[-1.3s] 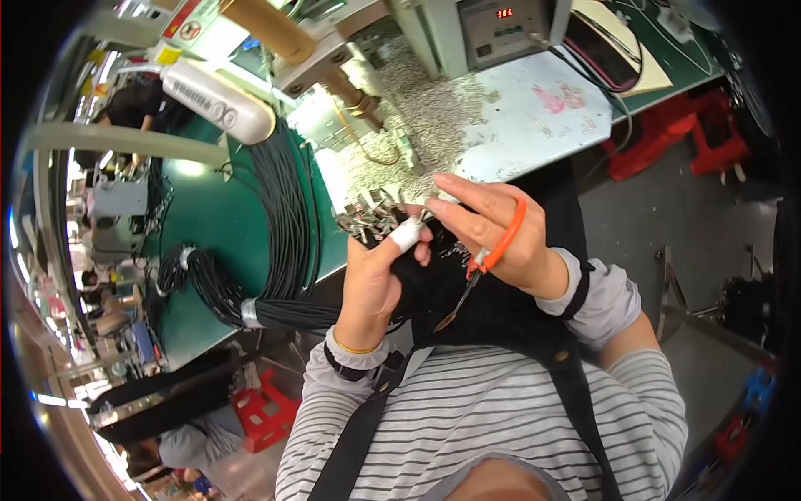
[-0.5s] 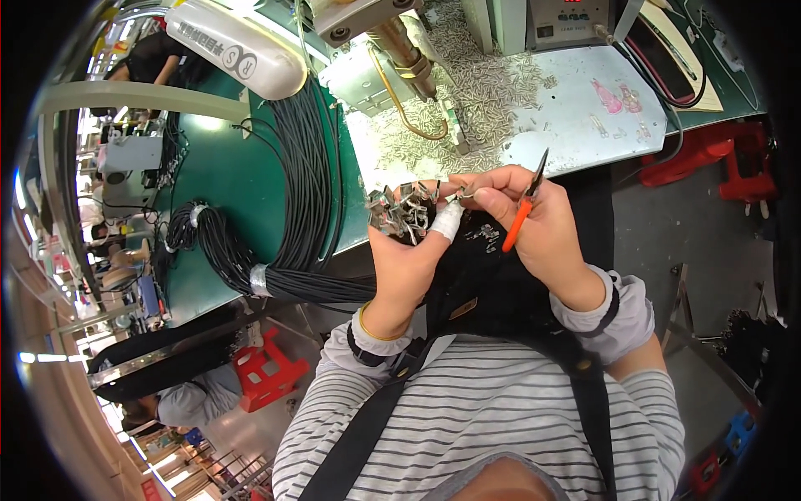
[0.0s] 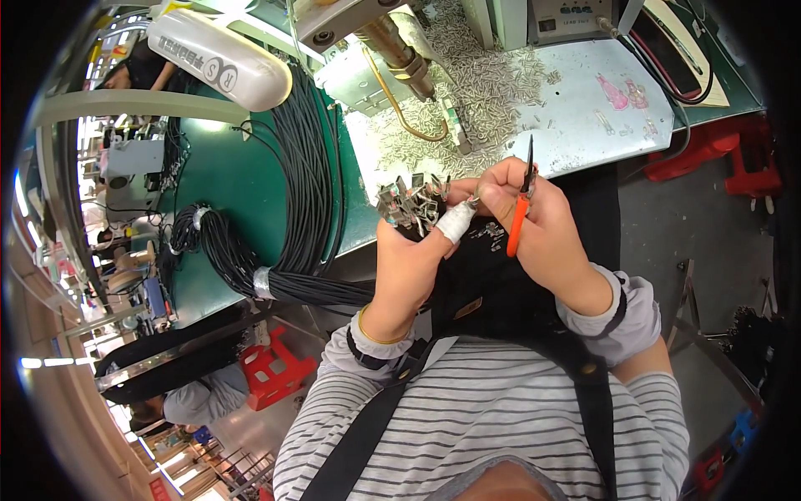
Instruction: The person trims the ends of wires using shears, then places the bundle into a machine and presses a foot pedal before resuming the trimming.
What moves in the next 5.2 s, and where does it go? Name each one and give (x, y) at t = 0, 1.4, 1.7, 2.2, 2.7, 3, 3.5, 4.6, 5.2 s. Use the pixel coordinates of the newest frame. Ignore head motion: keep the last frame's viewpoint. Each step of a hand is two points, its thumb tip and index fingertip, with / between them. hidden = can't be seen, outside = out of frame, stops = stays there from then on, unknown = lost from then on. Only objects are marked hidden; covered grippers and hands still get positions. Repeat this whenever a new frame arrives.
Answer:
orange-handled shears: (522, 202) (487, 109) (484, 111) (490, 115) (509, 173) (514, 189) (507, 239) (533, 247) (498, 247)
bundle of black cables with metal connectors: (417, 213) (399, 144) (399, 148) (396, 142) (419, 209) (408, 219) (407, 210) (407, 220) (402, 215)
left hand: (469, 212)/(462, 201) (429, 128)/(426, 123) (431, 128)/(427, 121) (433, 129)/(430, 126) (469, 206)/(463, 190) (451, 198)/(439, 185) (450, 213)/(447, 203) (457, 224)/(451, 206) (457, 218)/(446, 199)
right hand: (483, 191)/(479, 193) (460, 117)/(464, 126) (458, 122)/(464, 127) (464, 121)/(467, 127) (464, 180)/(461, 175) (477, 178)/(475, 193) (477, 207)/(479, 196) (486, 223)/(487, 205) (471, 256)/(504, 256)

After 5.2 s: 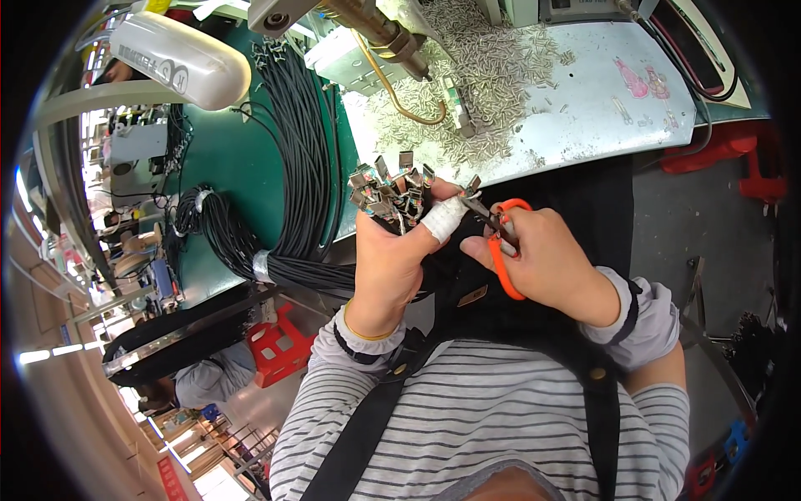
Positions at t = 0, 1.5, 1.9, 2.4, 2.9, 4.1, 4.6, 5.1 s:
orange-handled shears: (501, 238) (489, 88) (522, 119) (520, 167) (494, 90) (504, 114) (520, 154) (536, 166)
bundle of black cables with metal connectors: (397, 204) (391, 125) (395, 171) (388, 184) (395, 125) (392, 148) (397, 184) (396, 199)
left hand: (455, 209)/(445, 187) (427, 109)/(429, 103) (443, 160)/(444, 149) (438, 185)/(431, 169) (433, 108)/(433, 104) (420, 135)/(430, 129) (429, 198)/(436, 177) (449, 201)/(446, 183)
right hand: (472, 247)/(507, 248) (466, 95)/(467, 103) (482, 129)/(491, 143) (480, 167)/(473, 176) (471, 92)/(475, 99) (471, 117)/(474, 128) (480, 154)/(477, 179) (485, 169)/(483, 184)

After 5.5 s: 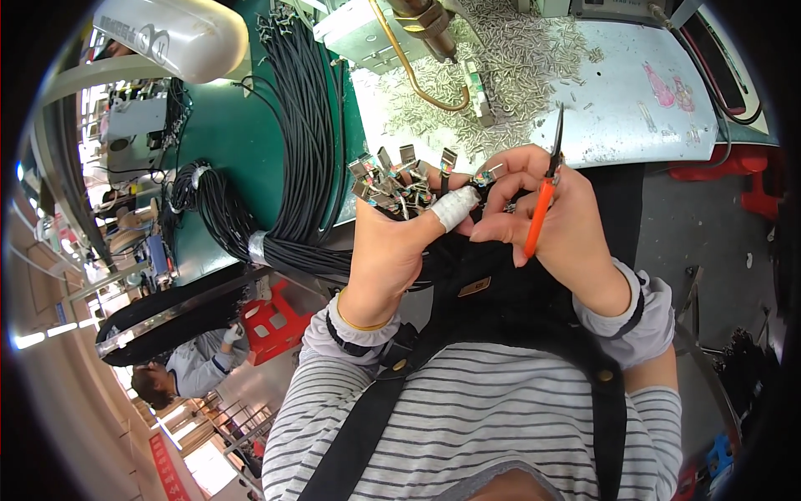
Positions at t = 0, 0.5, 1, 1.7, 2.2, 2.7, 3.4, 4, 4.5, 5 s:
orange-handled shears: (546, 194) (580, 180) (561, 183) (535, 216) (552, 181) (509, 221) (513, 84) (500, 88) (536, 115) (537, 189)
bundle of black cables with metal connectors: (400, 194) (402, 196) (421, 192) (428, 198) (422, 206) (400, 192) (408, 108) (403, 119) (400, 135) (431, 196)
left hand: (463, 198)/(453, 178) (464, 185)/(457, 166) (483, 198)/(477, 174) (483, 204)/(474, 179) (480, 196)/(470, 173) (468, 192)/(462, 172) (450, 95)/(447, 90) unknown
right hand: (484, 201)/(488, 178) (536, 150)/(536, 129) (501, 144)/(500, 103) (508, 184)/(511, 171) (507, 175)/(498, 176) (485, 227)/(519, 223) (490, 81)/(494, 92) (481, 93)/(480, 102) (499, 113)/(504, 128) (487, 184)/(488, 178)

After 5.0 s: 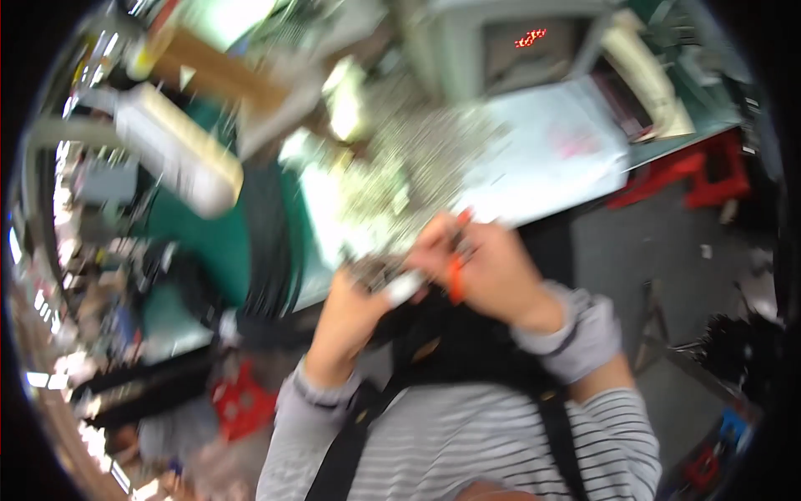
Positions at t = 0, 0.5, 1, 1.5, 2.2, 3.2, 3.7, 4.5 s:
orange-handled shears: (459, 257) (444, 256) (445, 253) (427, 271) (465, 258) (444, 280) (435, 170) (436, 177)
bundle of black cables with metal connectors: (376, 274) (356, 267) (371, 270) (362, 259) (386, 277) (360, 241) (351, 200) (350, 204)
left hand: (413, 278)/(410, 264) (395, 253)/(383, 244) (404, 259)/(397, 259) (389, 263)/(385, 245) (419, 265)/(408, 250) (399, 248)/(394, 235) (382, 188)/(381, 181) (381, 197)/(382, 185)
right hand: (418, 260)/(419, 255) (421, 249)/(426, 258) (415, 230)/(428, 284) (415, 268)/(419, 256) (441, 249)/(440, 246) (422, 286)/(446, 294) (412, 174)/(417, 181) (413, 179)/(416, 188)

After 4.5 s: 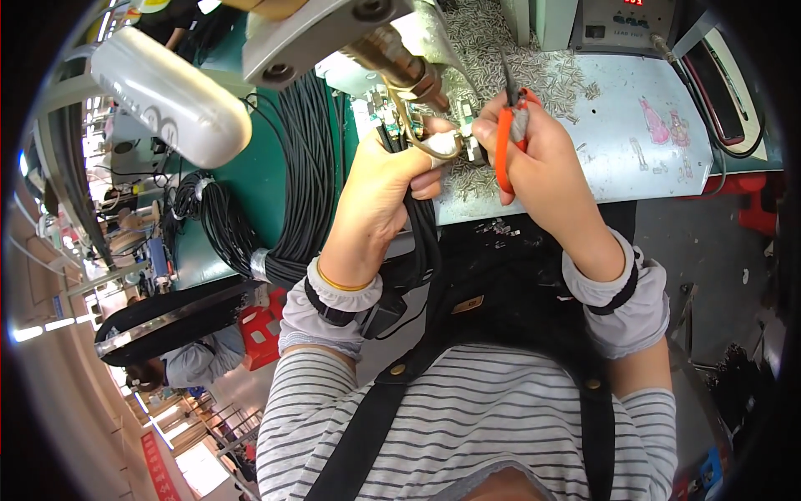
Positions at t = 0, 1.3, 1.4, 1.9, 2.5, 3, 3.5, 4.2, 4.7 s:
orange-handled shears: (511, 128) (518, 251) (512, 266) (537, 234) (496, 245) (510, 119) (502, 115) (573, 154) (595, 238)
bundle of black cables with metal connectors: (403, 144) (406, 211) (408, 211) (402, 220) (400, 213) (405, 140) (403, 144) (367, 207) (410, 225)
left hand: (443, 141)/(444, 126) (453, 225)/(449, 207) (455, 230)/(451, 212) (460, 229)/(456, 214) (455, 215)/(451, 201) (446, 133)/(444, 123) (446, 135)/(441, 126) (439, 195)/(439, 175) (474, 245)/(471, 219)
right hand: (483, 125)/(485, 136) (488, 220)/(488, 208) (494, 221)/(490, 210) (493, 219)/(487, 210) (471, 251)/(494, 252) (490, 118)/(495, 126) (486, 123)/(477, 125) (526, 160)/(526, 157) (543, 202)/(541, 179)

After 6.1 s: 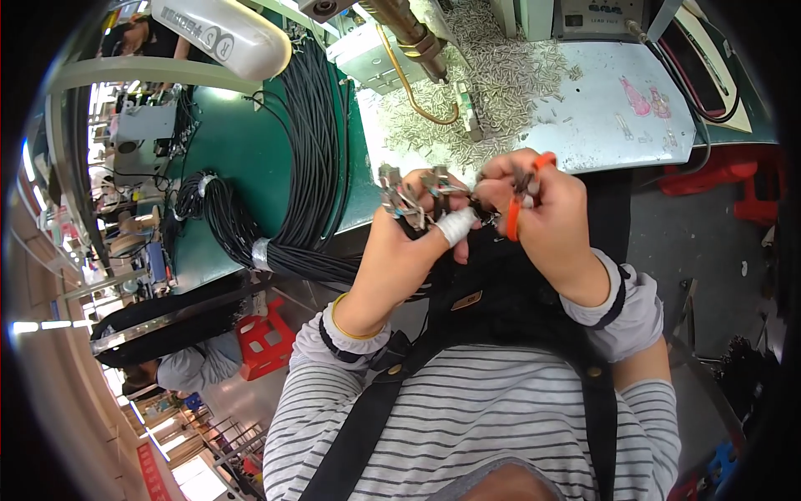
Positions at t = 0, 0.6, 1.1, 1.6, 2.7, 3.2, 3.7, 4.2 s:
orange-handled shears: (523, 195) (538, 229) (541, 196) (501, 233) (496, 101) (514, 114) (515, 176) (515, 174)
bundle of black cables with metal connectors: (418, 204) (407, 202) (408, 214) (396, 202) (403, 122) (402, 137) (426, 194) (421, 218)
left hand: (470, 222)/(461, 193) (467, 216)/(457, 194) (471, 209)/(463, 193) (459, 203)/(456, 193) (443, 116)/(440, 114) (444, 129)/(448, 123) (470, 194)/(471, 182) (471, 196)/(467, 188)
right hand: (483, 194)/(486, 170) (491, 214)/(492, 197) (493, 195)/(492, 196) (481, 233)/(507, 240) (475, 105)/(475, 110) (483, 109)/(490, 127) (479, 171)/(481, 162) (477, 176)/(489, 187)

